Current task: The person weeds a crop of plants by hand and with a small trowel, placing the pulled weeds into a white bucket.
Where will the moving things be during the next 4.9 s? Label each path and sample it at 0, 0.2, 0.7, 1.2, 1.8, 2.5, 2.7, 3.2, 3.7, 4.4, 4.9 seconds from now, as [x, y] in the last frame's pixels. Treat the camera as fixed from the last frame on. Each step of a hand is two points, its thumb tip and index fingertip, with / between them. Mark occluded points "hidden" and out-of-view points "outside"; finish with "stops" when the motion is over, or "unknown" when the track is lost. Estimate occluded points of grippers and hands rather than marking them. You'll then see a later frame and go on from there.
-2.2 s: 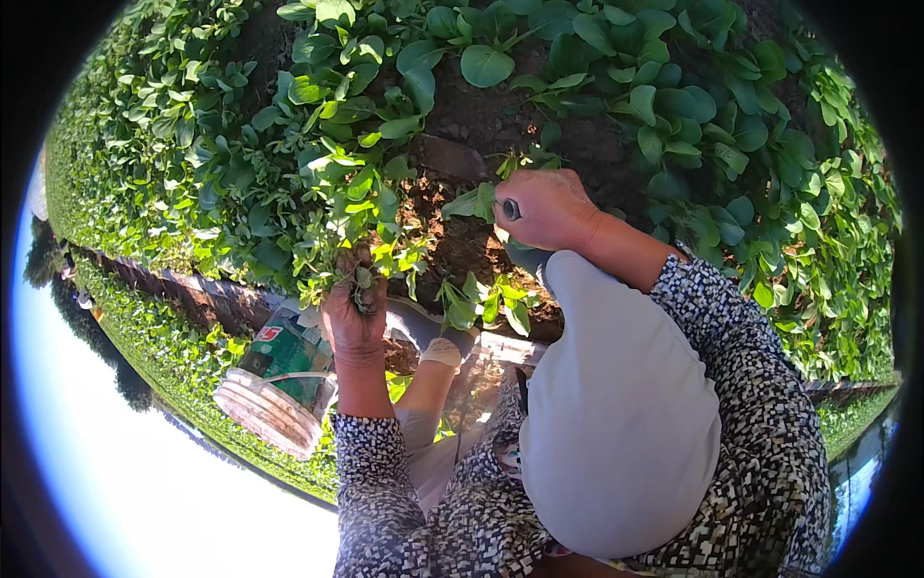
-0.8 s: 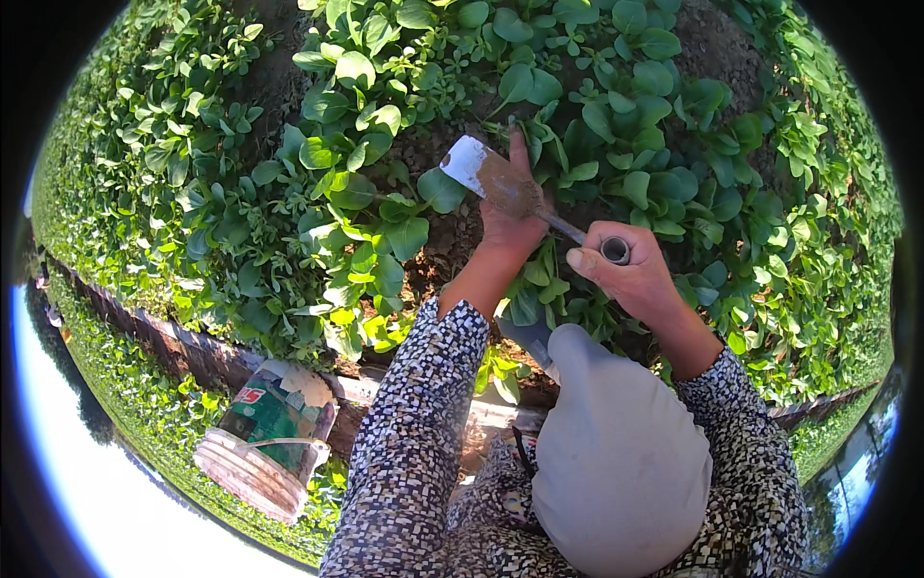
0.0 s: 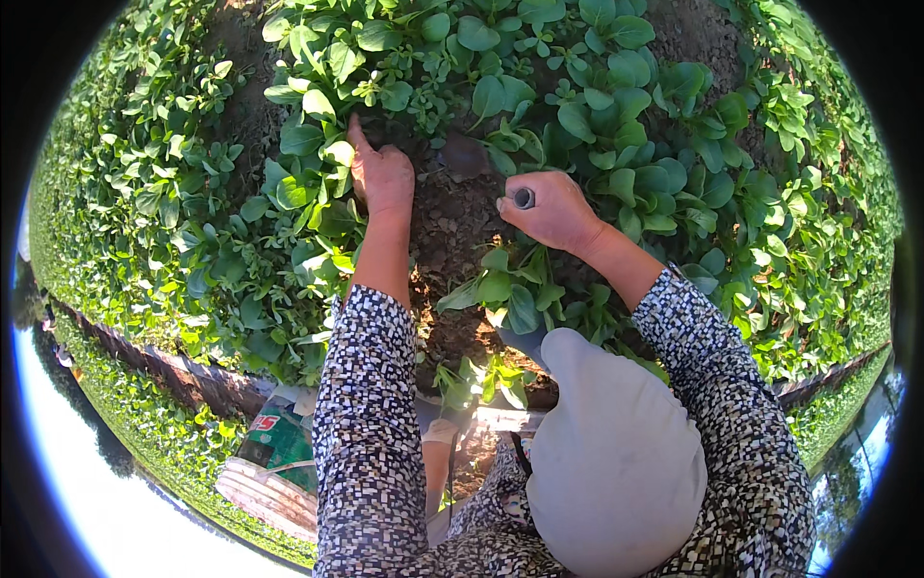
small metal trowel: [484, 168] [486, 179] [490, 174] [482, 154] [457, 148] [470, 122] [458, 109] [467, 122] [476, 108] [460, 105] [508, 111]
bunch of small-leaved weeds: [413, 98] [413, 98] [401, 112] [415, 103] [379, 97] [398, 57] [402, 53] [402, 60] [423, 43] [389, 62] [457, 42]
left hand: [390, 146]/[358, 114] [432, 152]/[383, 130] [426, 129]/[411, 125] [442, 109]/[426, 108] [392, 92]/[388, 88] [413, 78]/[402, 67] [413, 70]/[409, 64] [412, 90]/[409, 83] [434, 63]/[428, 67] [406, 72]/[408, 67] [492, 64]/[453, 45]
right hand: [507, 206]/[524, 207] [513, 220]/[528, 220] [511, 218]/[531, 223] [493, 204]/[510, 204] [472, 189]/[487, 192] [481, 164]/[496, 172] [461, 131]/[476, 139] [476, 156]/[488, 157] [480, 139]/[491, 144] [460, 131]/[485, 135] [510, 152]/[531, 165]

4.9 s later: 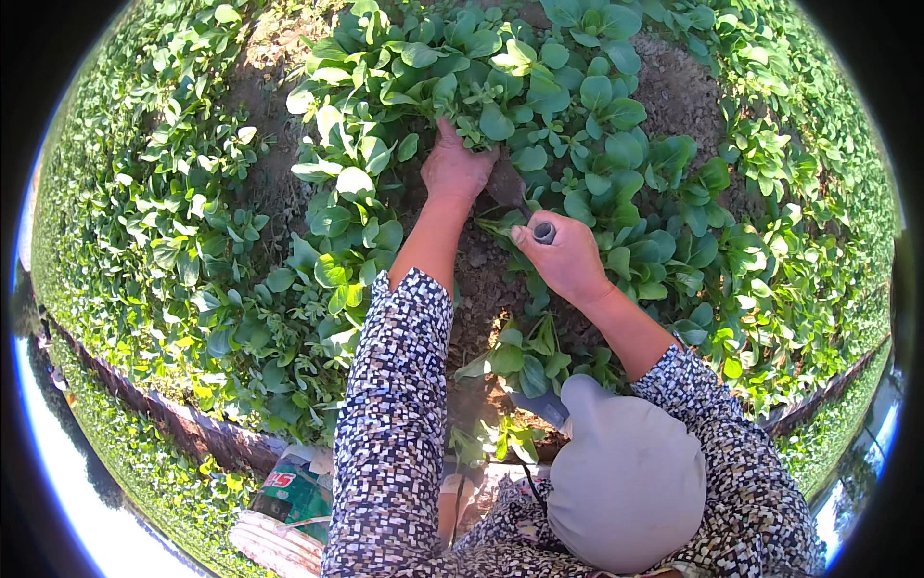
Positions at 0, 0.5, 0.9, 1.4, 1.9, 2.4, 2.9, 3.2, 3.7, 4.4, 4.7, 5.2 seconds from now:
small metal trowel: [514, 197] [514, 178] [522, 185] [510, 176] [500, 174] [497, 168] [492, 205] [478, 210] [476, 209] [496, 272] [296, 564] [275, 545]
bunch of small-leaved weeds: [465, 126] [455, 107] [433, 105] [425, 103] [429, 127] [417, 124] [367, 228] [395, 187] [409, 177] [315, 356] [228, 433] outside
left hand: [496, 145]/[459, 125] [458, 135]/[460, 123] [453, 135]/[457, 122] [447, 118]/[435, 104] [443, 135]/[439, 119] [448, 123]/[433, 109] [370, 225]/[379, 216] [417, 197]/[402, 180] [419, 186]/[417, 182] [329, 368]/[326, 351] [254, 431]/[247, 419] outside
right hand: [517, 236]/[535, 246] [518, 206]/[538, 222] [527, 210]/[549, 229] [513, 212]/[534, 215] [506, 202]/[532, 218] [498, 192]/[514, 207] [505, 250]/[526, 263] [483, 243]/[507, 247] [481, 239]/[502, 244] [550, 253]/[572, 270] outside/[473, 557] [300, 549]/[336, 542]

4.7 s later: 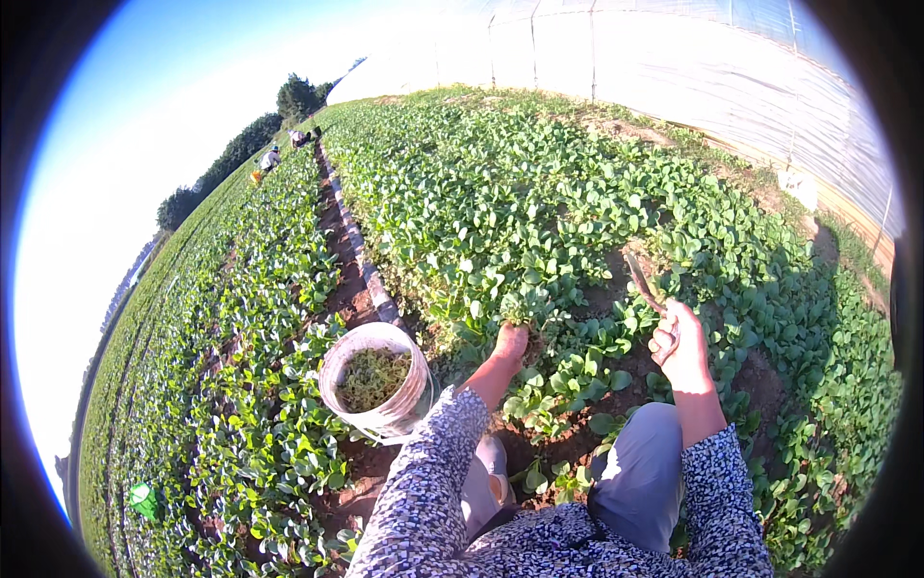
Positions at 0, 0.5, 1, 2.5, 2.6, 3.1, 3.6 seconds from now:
small metal trowel: [648, 293] [602, 303] [603, 301] [501, 314] [498, 315] [597, 301] [631, 323]
bunch of small-leaved weeds: [521, 309] [395, 292] hidden hidden hidden hidden hidden
left hand: [531, 324]/[536, 318] [404, 284]/[409, 281] [412, 334]/[402, 319] [409, 383]/[405, 376] [406, 385]/[403, 378] [408, 375]/[407, 365] [449, 369]/[446, 353]
right hand: [675, 297]/[679, 320] [610, 310]/[621, 321] [595, 315]/[601, 326] [471, 336]/[474, 338] [470, 336]/[473, 338] [586, 306]/[590, 314] [634, 325]/[644, 339]

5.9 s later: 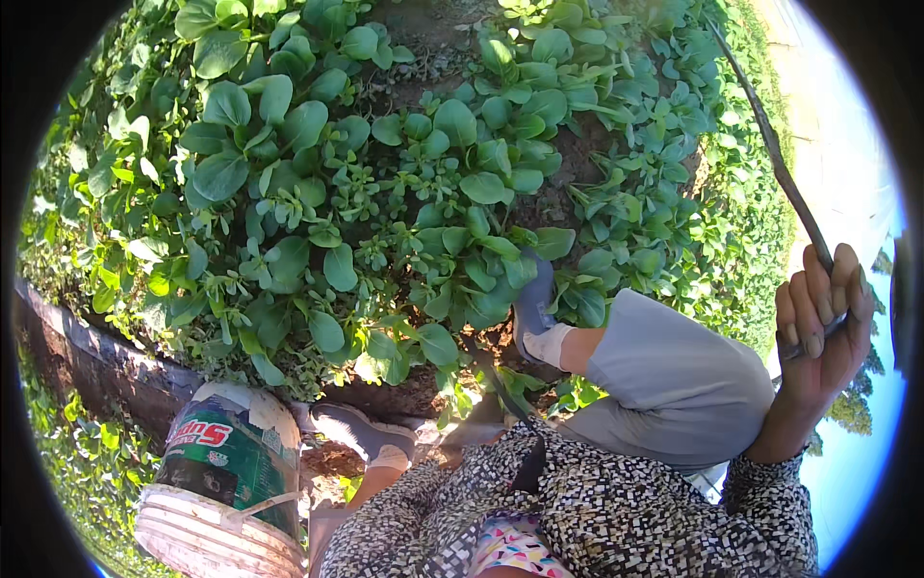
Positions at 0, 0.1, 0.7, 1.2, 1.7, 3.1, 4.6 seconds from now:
small metal trowel: [787, 181] [804, 199] [729, 249] [629, 229] [624, 239] [623, 253] [628, 248]
left hand: [502, 399]/[489, 384] [493, 399]/[482, 385] [350, 240]/[352, 230] [546, 233]/[548, 224] [605, 155]/[603, 140] [613, 195]/[606, 187] [601, 177]/[597, 174]
right hand: [857, 263]/[844, 303] [870, 287]/[852, 329] [722, 278]/[717, 299] [645, 236]/[645, 251] [624, 256]/[625, 269] [628, 280]/[629, 296] [629, 272]/[629, 289]

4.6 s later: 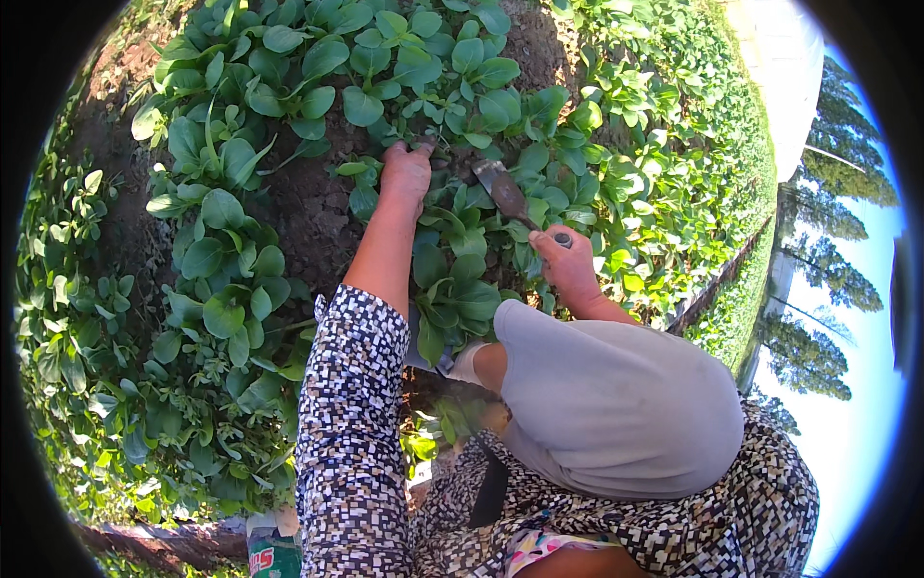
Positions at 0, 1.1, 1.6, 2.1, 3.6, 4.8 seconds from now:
small metal trowel: [515, 204] [496, 212] [489, 213] [479, 200] [503, 165] [464, 151]
bunch of leafy green weeds: [420, 130] [389, 141] [422, 122] [380, 137] [445, 115] [350, 109]
left hand: [431, 141]/[430, 137] [397, 146]/[398, 145] [438, 162]/[430, 144] [387, 148]/[370, 134] [446, 128]/[437, 122] [359, 125]/[332, 101]
right hand: [532, 233]/[544, 252] [511, 252]/[525, 262] [496, 245]/[509, 248] [495, 256]/[510, 257] [514, 190]/[529, 199] [479, 182]/[491, 191]

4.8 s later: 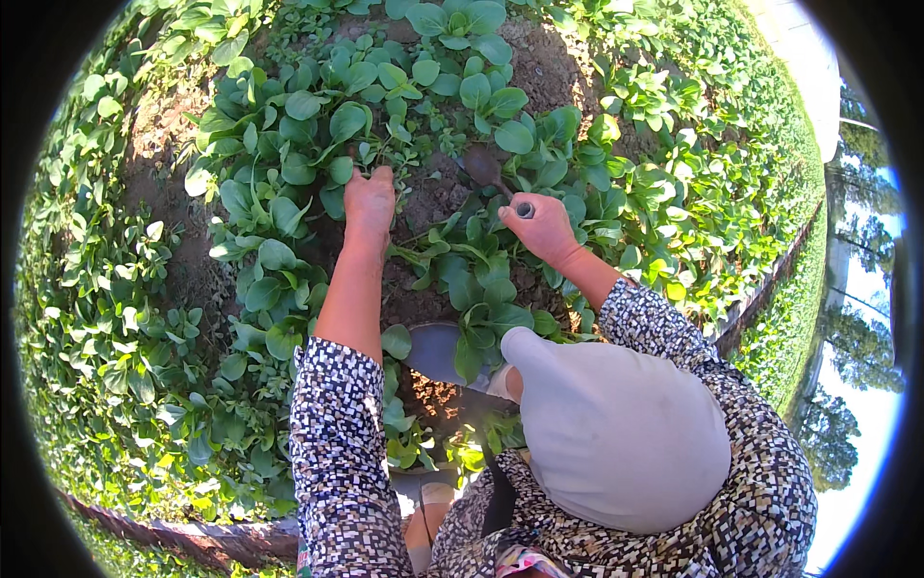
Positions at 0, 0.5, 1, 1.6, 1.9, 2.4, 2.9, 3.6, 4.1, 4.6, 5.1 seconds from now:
small metal trowel: [494, 178] [479, 194] [462, 200] [477, 182] [456, 156] [465, 162] [456, 191] [476, 201] hidden hidden hidden
bunch of leafy green weeds: [380, 153] [418, 145] [419, 121] [424, 170] [408, 176] [412, 111] [388, 137] [285, 509] outside [259, 575] [250, 556]
left hand: [389, 168]/[363, 147] [431, 174]/[398, 132] [418, 144]/[415, 126] [437, 191]/[426, 185] [418, 193]/[407, 180] [415, 126]/[381, 99] [405, 147]/[402, 138] [282, 514]/[265, 498] outside outside/[274, 572] [261, 571]/[262, 555]
right hand: [507, 208]/[520, 214] [490, 220]/[504, 228] [464, 226]/[480, 228] [476, 194]/[488, 209] [460, 176]/[476, 187] [456, 182]/[468, 191] [451, 201]/[461, 213] [435, 134]/[447, 101] [432, 95]/[435, 84] [481, 106]/[479, 104] [491, 147]/[483, 129]

